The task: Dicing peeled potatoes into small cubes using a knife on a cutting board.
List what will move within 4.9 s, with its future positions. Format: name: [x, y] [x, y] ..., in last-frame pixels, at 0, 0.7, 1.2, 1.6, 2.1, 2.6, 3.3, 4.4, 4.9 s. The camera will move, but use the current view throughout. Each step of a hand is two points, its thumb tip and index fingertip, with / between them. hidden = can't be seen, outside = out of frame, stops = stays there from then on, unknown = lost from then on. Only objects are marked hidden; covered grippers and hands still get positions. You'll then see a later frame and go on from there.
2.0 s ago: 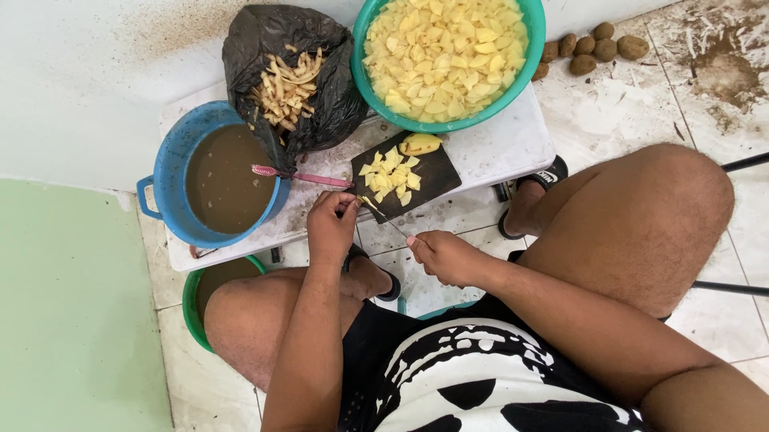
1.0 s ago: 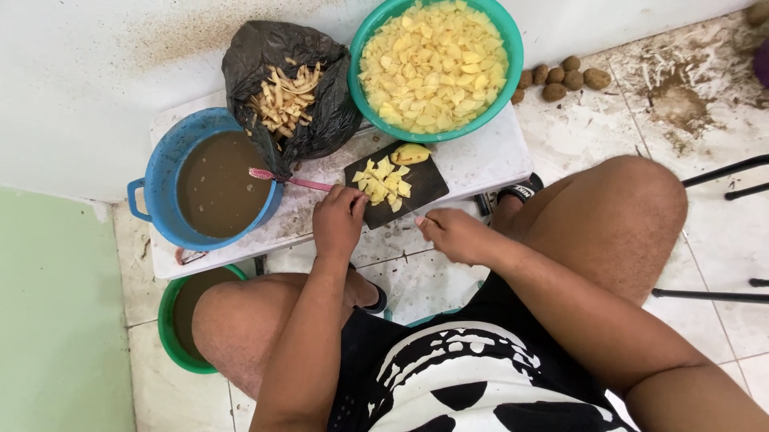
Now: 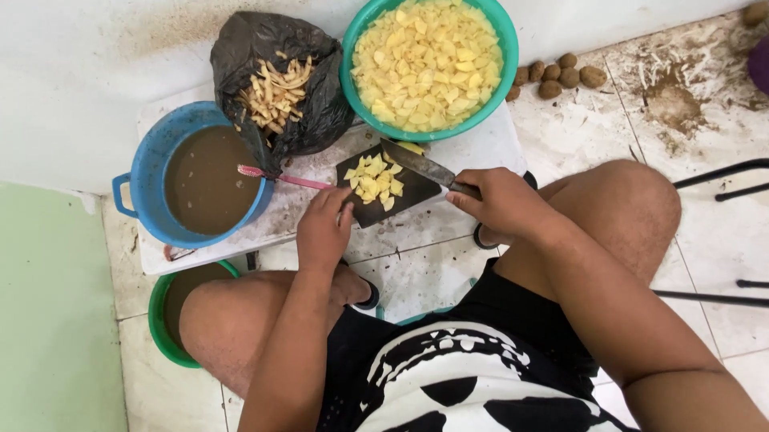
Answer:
kitchen knife: [430, 170] [422, 179] [419, 168] [415, 168] [414, 165] [418, 166] [400, 183] [392, 234] [383, 238]
left hand: [352, 207]/[350, 191] [362, 197]/[355, 190] [397, 165]/[385, 163] [398, 160]/[388, 158] [399, 163]/[385, 167] [379, 183]/[369, 170] [343, 221]/[337, 212] [348, 218]/[345, 206] [350, 214]/[348, 209]
right hand: [453, 199]/[457, 194] [446, 206]/[448, 204] [448, 196]/[446, 194] [445, 194]/[443, 192] [443, 192]/[441, 190] [441, 196]/[442, 191] [426, 208]/[428, 206] [408, 251]/[409, 272] [402, 255]/[407, 278]

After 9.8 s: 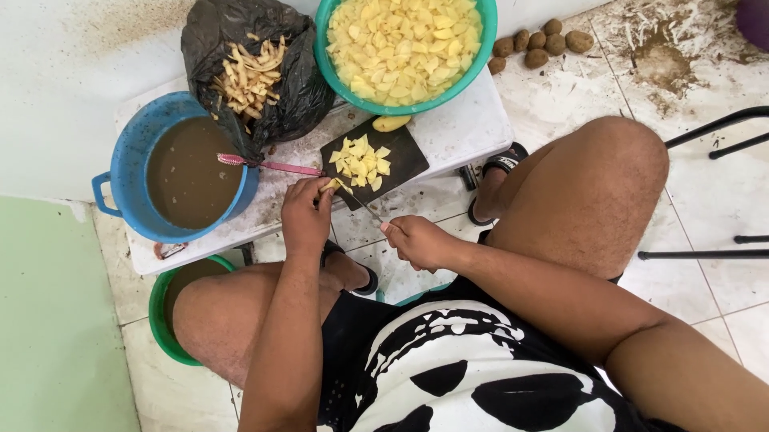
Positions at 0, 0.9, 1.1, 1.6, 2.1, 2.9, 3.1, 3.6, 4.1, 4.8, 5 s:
kitchen knife: [369, 211] [370, 210] [370, 209] [364, 208] [369, 208] [365, 206] [367, 208] [378, 198] [391, 195] [399, 160] [399, 161]
left hand: [330, 189]/[327, 180] [328, 189]/[324, 181] [328, 190]/[325, 183] [328, 190]/[325, 183] [327, 190]/[324, 182] [328, 190]/[323, 182] [328, 191]/[323, 184] [317, 195]/[314, 189] [354, 191]/[358, 164] [362, 183]/[354, 179] [349, 188]/[338, 175]
right hand: [392, 227]/[395, 250] [394, 225]/[397, 247] [393, 225]/[396, 248] [383, 221]/[389, 244] [391, 222]/[396, 246] [382, 220]/[388, 242] [388, 222]/[392, 246] [393, 208]/[396, 233] [409, 212]/[422, 210] [424, 190]/[431, 181] [416, 194]/[424, 187]

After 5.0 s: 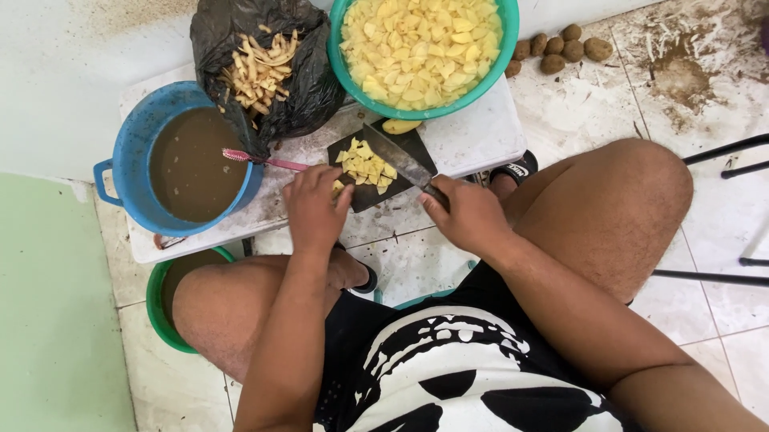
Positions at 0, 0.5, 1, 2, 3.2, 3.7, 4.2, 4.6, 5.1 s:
kitchen knife: [406, 164] [369, 216] [369, 216] [369, 214] stops
left hand: [353, 188]/[342, 174] [339, 192]/[334, 183] [336, 191]/[334, 183] stops
right hand: [422, 200]/[430, 191] [396, 238]/[389, 256] [393, 234]/[391, 256] [393, 231]/[392, 254] [393, 231]/[393, 253] [394, 230]/[392, 250] stops

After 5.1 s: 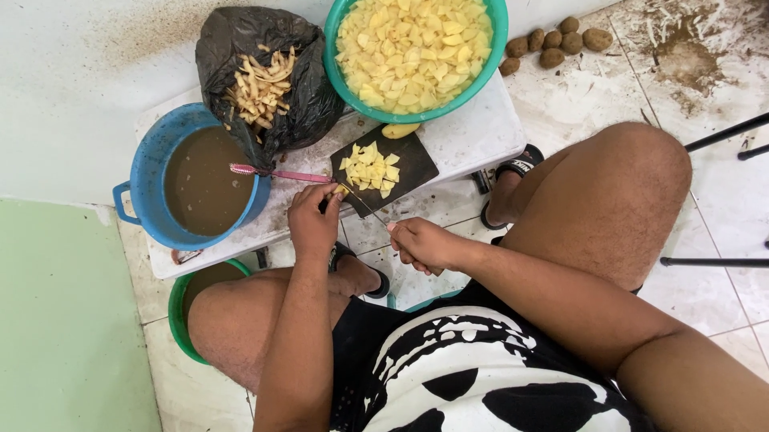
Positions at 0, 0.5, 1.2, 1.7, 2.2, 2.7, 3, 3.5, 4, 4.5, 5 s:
kitchen knife: [374, 212] [372, 211] [372, 210] [373, 212] [372, 209] [381, 206] [386, 203] [394, 196] [396, 207] [386, 220] [376, 218]
left hand: [341, 195]/[337, 187] [339, 195]/[335, 185] [337, 194]/[333, 190] [337, 194]/[333, 190] [335, 194]/[330, 189] [348, 195]/[344, 181] [373, 201]/[364, 180] [352, 190]/[336, 164] [386, 205]/[369, 175] [340, 197]/[329, 186] [341, 198]/[338, 192]
right hand: [397, 226]/[400, 251] [395, 224]/[398, 247] [396, 225]/[399, 249] [392, 223]/[396, 247] [398, 224]/[398, 246] [396, 214]/[402, 237] [401, 218]/[410, 221] [411, 216]/[423, 226] [415, 223]/[424, 226] [406, 229]/[400, 249] [398, 234]/[398, 258]

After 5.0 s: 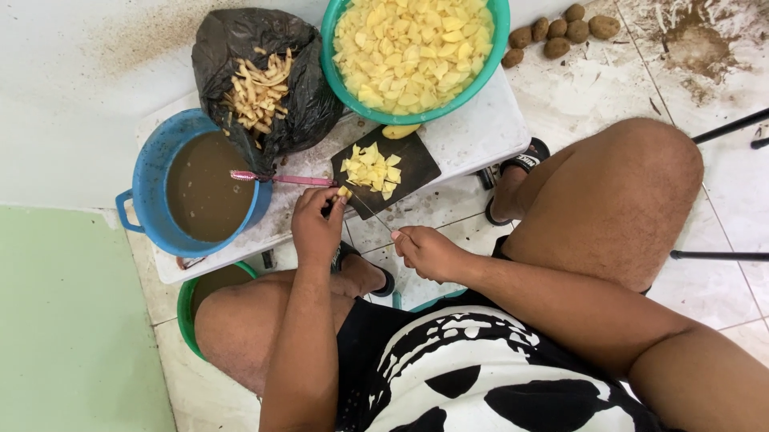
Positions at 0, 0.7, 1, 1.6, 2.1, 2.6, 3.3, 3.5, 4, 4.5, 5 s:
kitchen knife: [379, 218] [376, 219] [377, 216] [377, 221] [375, 216] [379, 215] [373, 217] [374, 216] [379, 216] [381, 210] [405, 194]
left hand: [343, 199]/[340, 193] [343, 200]/[339, 194] [343, 198]/[339, 192] [343, 200]/[337, 194] [343, 200]/[338, 195] [343, 199]/[337, 194] [343, 199]/[336, 194] [343, 198]/[336, 193] [343, 198]/[338, 193] [342, 198]/[337, 194] [397, 211]/[381, 177]
right hand: [401, 234]/[402, 258] [398, 231]/[399, 257] [402, 228]/[400, 254] [404, 234]/[403, 260] [395, 228]/[397, 252] [408, 231]/[407, 254] [396, 230]/[397, 253] [398, 228]/[397, 250] [401, 226]/[406, 252] [400, 221]/[408, 244] [420, 211]/[429, 200]

